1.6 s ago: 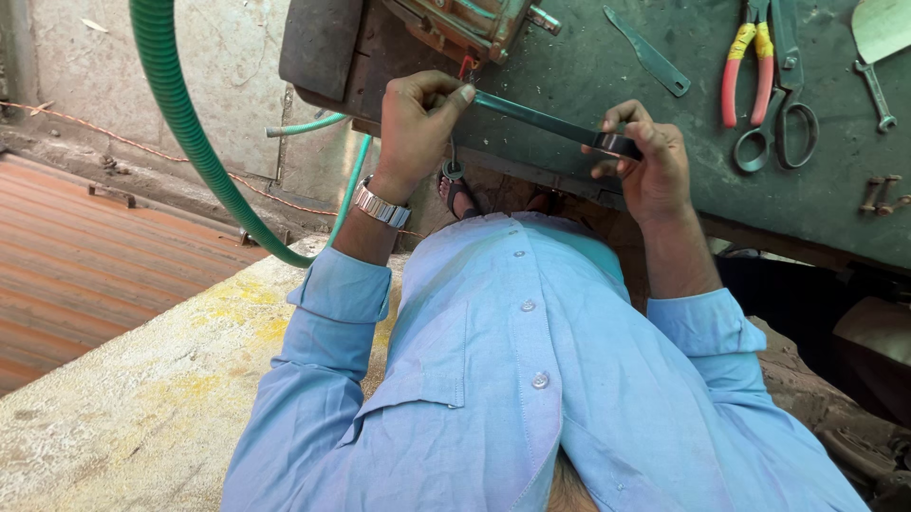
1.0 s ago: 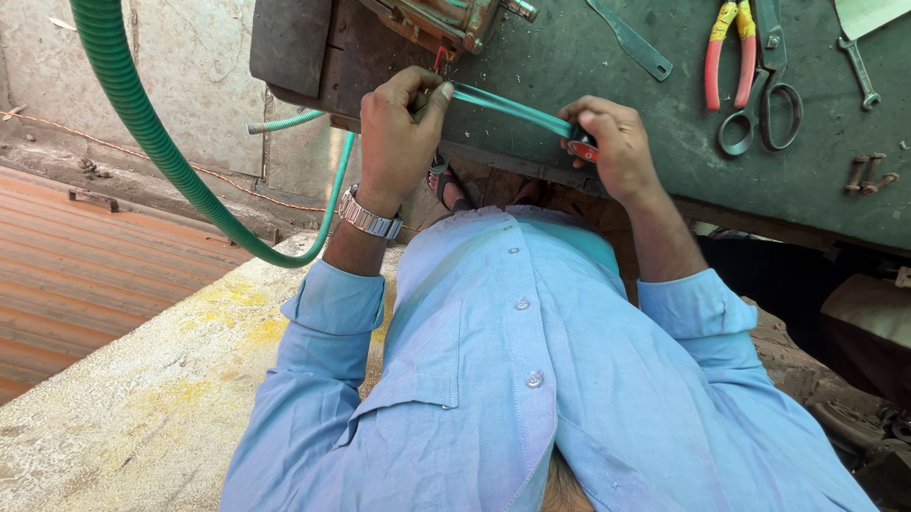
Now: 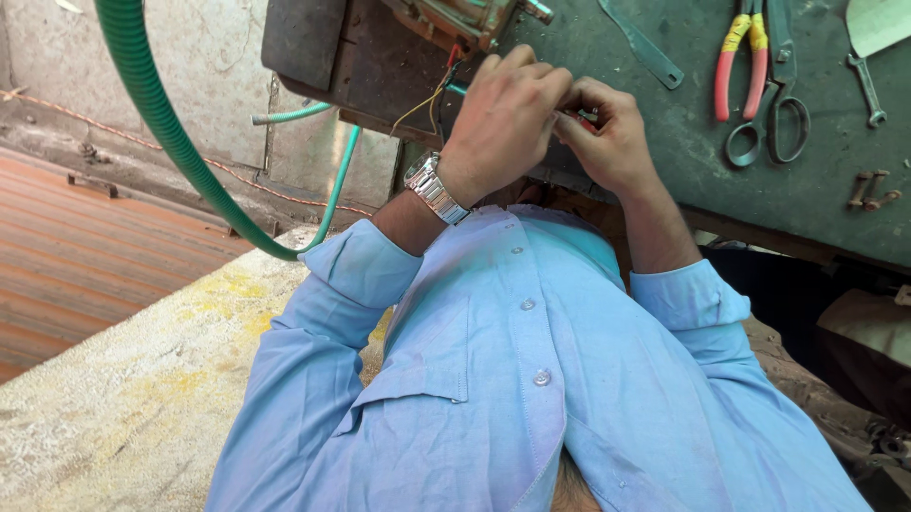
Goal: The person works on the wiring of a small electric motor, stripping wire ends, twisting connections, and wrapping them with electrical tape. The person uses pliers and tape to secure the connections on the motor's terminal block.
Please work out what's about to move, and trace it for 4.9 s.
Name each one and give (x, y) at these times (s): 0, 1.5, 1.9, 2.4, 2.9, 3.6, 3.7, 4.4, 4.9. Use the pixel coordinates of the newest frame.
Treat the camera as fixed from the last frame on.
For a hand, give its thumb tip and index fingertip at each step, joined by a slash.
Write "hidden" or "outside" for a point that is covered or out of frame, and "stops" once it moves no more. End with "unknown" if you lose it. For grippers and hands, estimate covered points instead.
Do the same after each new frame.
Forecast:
black electrical tape roll with red core: (584, 119) hidden (576, 145) (580, 138) (583, 135) (579, 141) (580, 141) (576, 144) (571, 153)
left hand: (555, 110)/(553, 104) (537, 115)/(537, 99) (539, 113)/(540, 95) (536, 111)/(547, 93) (538, 123)/(553, 92) (548, 122)/(561, 84) (547, 122)/(560, 84) (539, 127)/(555, 82) (538, 127)/(538, 99)
right hand: (551, 114)/(554, 111) (543, 138)/(545, 129) (545, 143)/(551, 136) (546, 144)/(549, 121) (554, 129)/(557, 127) (547, 130)/(553, 125) (547, 132)/(552, 125) (541, 141)/(552, 131) (540, 148)/(545, 135)

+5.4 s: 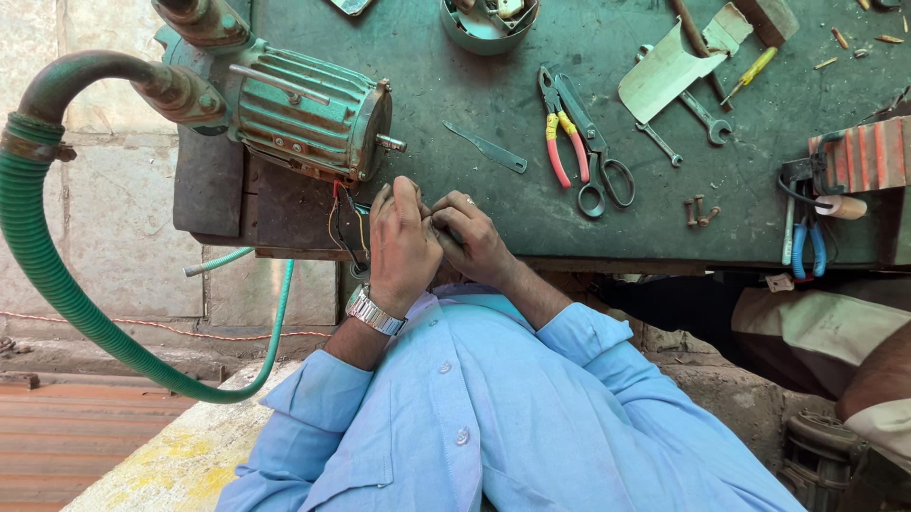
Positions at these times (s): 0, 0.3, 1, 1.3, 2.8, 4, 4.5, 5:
black electrical tape roll with red core: (462, 234) (459, 240) (473, 230) (474, 228) (526, 157) stops
strip of black electrical tape: (362, 209) (359, 207) (354, 203) hidden (418, 211) (391, 214) (361, 219) (350, 218)
bunch of red, yellow and black motor wires: (343, 208) (343, 208) (343, 208) (343, 208) (343, 208) (334, 188) (325, 191) (340, 196)
left hand: (424, 216)/(418, 202) (414, 211)/(414, 192) (421, 207)/(412, 190) (424, 209)/(417, 190) (420, 208)/(400, 198) (340, 192)/(337, 199) (336, 192)/(344, 207) (343, 198)/(348, 220)
right hand: (434, 232)/(433, 223) (440, 241)/(435, 228) (446, 250)/(438, 206) (449, 236)/(452, 221) (444, 220)/(440, 188) (439, 220)/(441, 211) (438, 233)/(438, 221) (365, 209)/(346, 200)

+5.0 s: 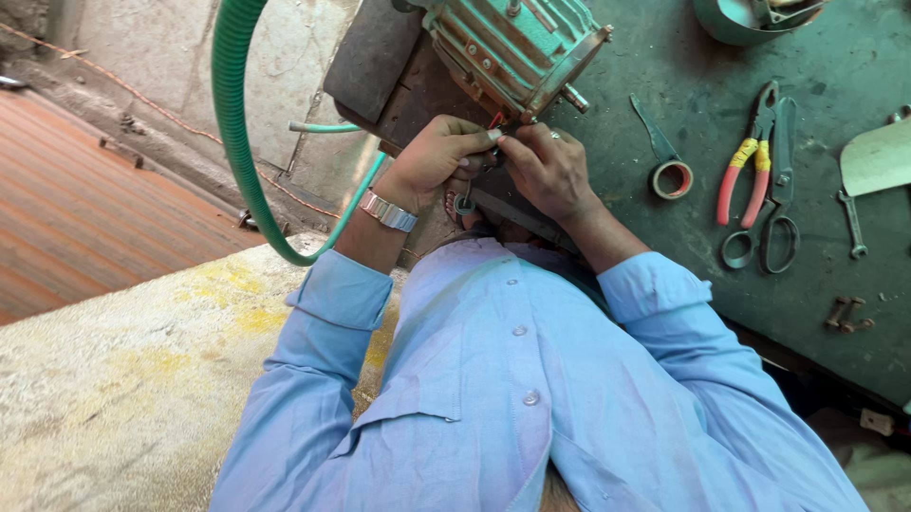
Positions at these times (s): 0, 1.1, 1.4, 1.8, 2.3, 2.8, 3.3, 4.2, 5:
strip of black electrical tape: (491, 154) (511, 116) (501, 104) (496, 101) hidden hidden hidden hidden hidden
bunch of red, yellow and black motor wires: (494, 128) (508, 116) (501, 108) (496, 109) (499, 142) hidden hidden hidden hidden
left hand: (494, 131)/(488, 155) (503, 131)/(499, 113) (499, 130)/(500, 110) (498, 136)/(500, 117) (514, 129)/(506, 141) (515, 121)/(521, 131) (508, 115)/(515, 126) (511, 124)/(496, 107) (513, 116)/(518, 104)
right hand: (507, 151)/(500, 135) (519, 102)/(515, 85) (509, 83)/(507, 72) (481, 54)/(470, 31) (515, 163)/(539, 140) (507, 150)/(533, 113) (540, 149)/(552, 117) (519, 76)/(524, 74) (556, 107)/(562, 99)

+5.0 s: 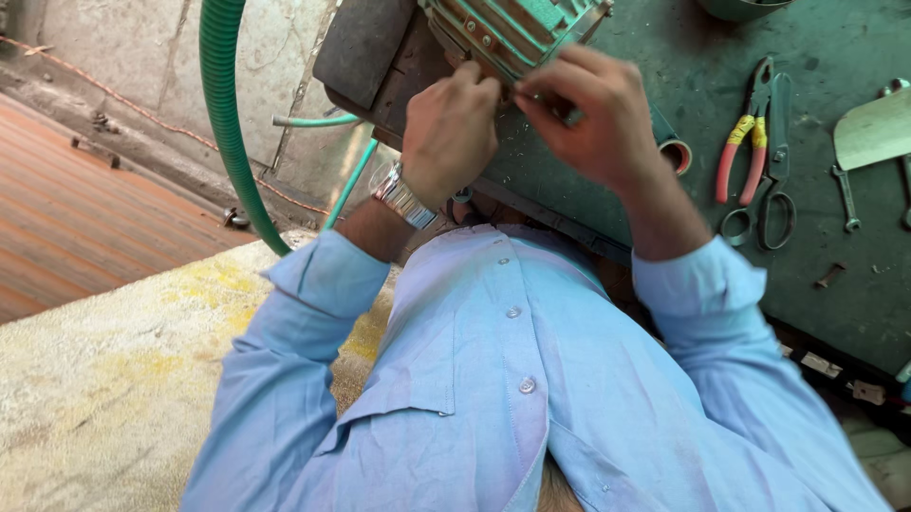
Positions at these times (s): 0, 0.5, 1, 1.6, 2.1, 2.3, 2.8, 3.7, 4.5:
strip of black electrical tape: hidden (514, 115) (532, 128) (530, 124) (518, 101) (497, 93) hidden hidden (526, 132)
bunch of red, yellow and black motor wires: hidden (496, 126) (505, 126) (510, 106) (499, 99) (483, 99) (481, 123) (479, 160) (480, 174)
left hand: (486, 113)/(490, 100) (509, 97)/(505, 111) (518, 103)/(514, 123) (511, 104)/(497, 103) (491, 105)/(482, 111) (486, 113)/(476, 106) (480, 126)/(485, 107) (510, 104)/(512, 110) (510, 105)/(506, 128)
right hand: (526, 103)/(531, 94) (507, 146)/(525, 125) (538, 140)/(546, 135) (563, 149)/(563, 142) (552, 110)/(553, 97) (513, 53)/(523, 44) (425, 50)/(429, 49) (511, 163)/(533, 139) (501, 165)/(537, 137)

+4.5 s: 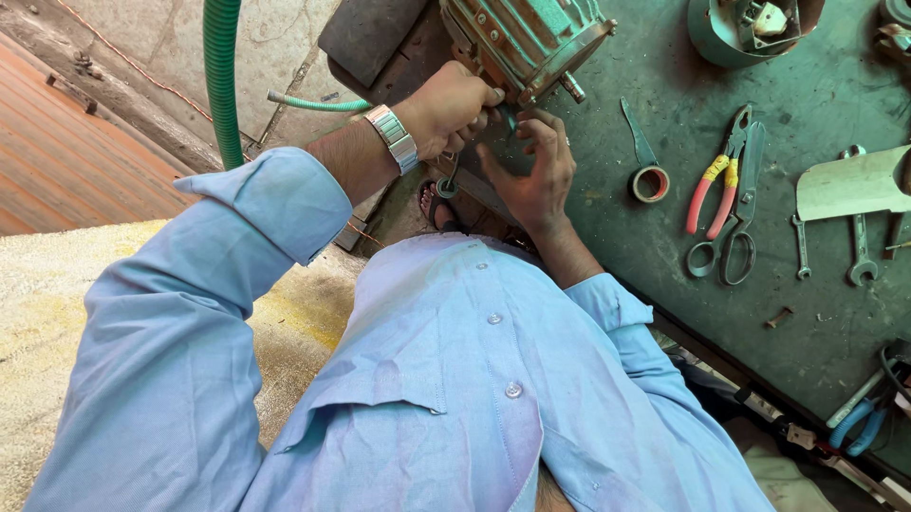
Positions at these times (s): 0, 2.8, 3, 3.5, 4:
bunch of red, yellow and black motor wires: (458, 154) hidden (449, 155) (468, 134) (489, 99)
left hand: (499, 91)/(492, 113) (482, 106)/(475, 96) (497, 109)/(487, 98) (500, 98)/(495, 106) (489, 95)/(480, 103)

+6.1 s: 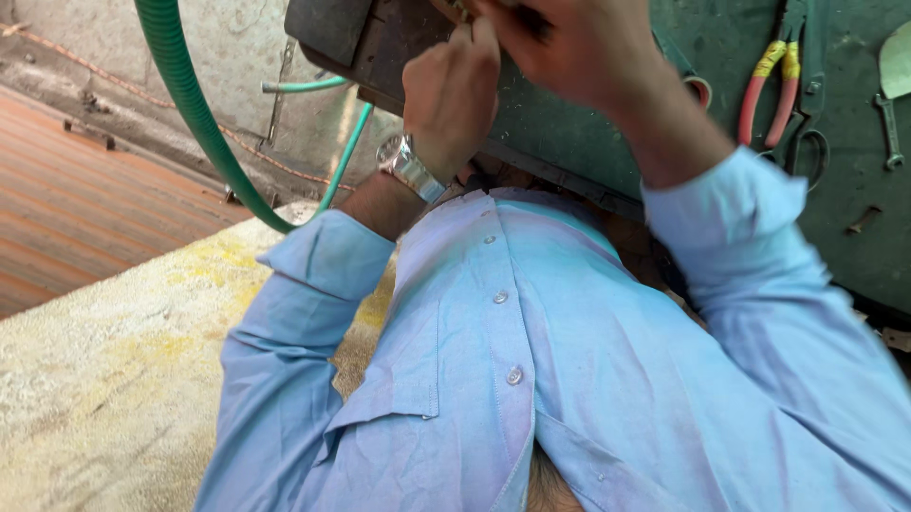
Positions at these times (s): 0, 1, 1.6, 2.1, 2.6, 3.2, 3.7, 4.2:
left hand: (478, 71)/(476, 51) (495, 57)/(488, 61) (493, 68)/(485, 57) (487, 78)/(493, 47) (488, 67)/(482, 54) (491, 65)/(485, 50) (487, 80)/(494, 48) (485, 71)/(481, 59)
right hand: (514, 25)/(519, 16) (528, 60)/(535, 62) unknown

